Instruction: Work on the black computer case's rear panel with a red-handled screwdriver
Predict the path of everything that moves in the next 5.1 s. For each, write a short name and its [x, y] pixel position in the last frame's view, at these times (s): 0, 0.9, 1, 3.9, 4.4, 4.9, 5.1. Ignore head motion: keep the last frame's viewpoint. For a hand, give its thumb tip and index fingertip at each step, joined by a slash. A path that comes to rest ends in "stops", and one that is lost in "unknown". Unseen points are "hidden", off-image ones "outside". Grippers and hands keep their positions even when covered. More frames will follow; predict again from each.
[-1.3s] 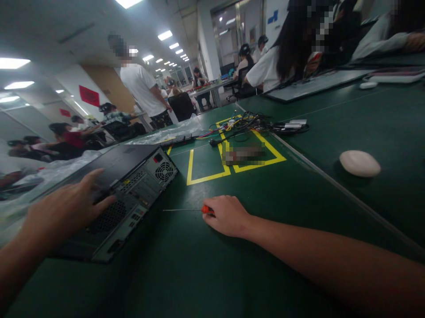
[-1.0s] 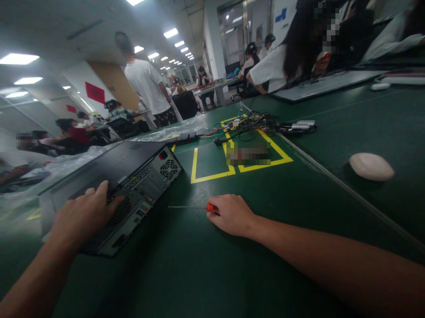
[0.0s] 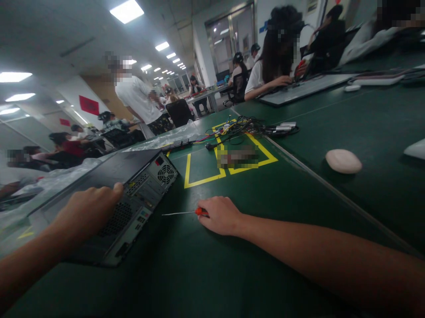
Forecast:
red-handled screwdriver: [197, 212] [201, 208] [201, 207] [212, 143] [213, 140] [200, 196] [198, 198]
black computer case: [105, 201] [105, 201] [105, 201] [132, 184] [135, 185] [137, 187] [139, 190]
left hand: [111, 197]/[119, 187] [136, 194]/[140, 171] [135, 194]/[141, 169] unknown
right hand: [200, 216]/[202, 215] [201, 212]/[205, 214] [201, 212]/[205, 213] [199, 144]/[201, 153] [202, 137]/[202, 138] [204, 200]/[202, 197] [201, 203]/[199, 197]

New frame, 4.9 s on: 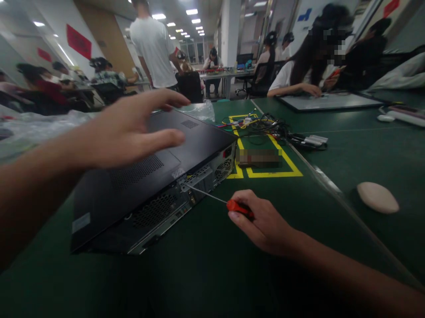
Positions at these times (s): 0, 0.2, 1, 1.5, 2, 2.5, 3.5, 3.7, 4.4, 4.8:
red-handled screwdriver: [228, 204] [226, 206] [220, 206] [220, 206] [217, 202] [217, 197] [216, 201] [214, 200] stops
right hand: [233, 210]/[231, 205] [230, 213]/[227, 205] [225, 213]/[219, 203] [226, 213]/[217, 204] [222, 210]/[221, 202] [221, 205]/[222, 199] [218, 210]/[220, 204] [217, 209]/[218, 204] [215, 212]/[217, 208] [216, 212]/[216, 207]

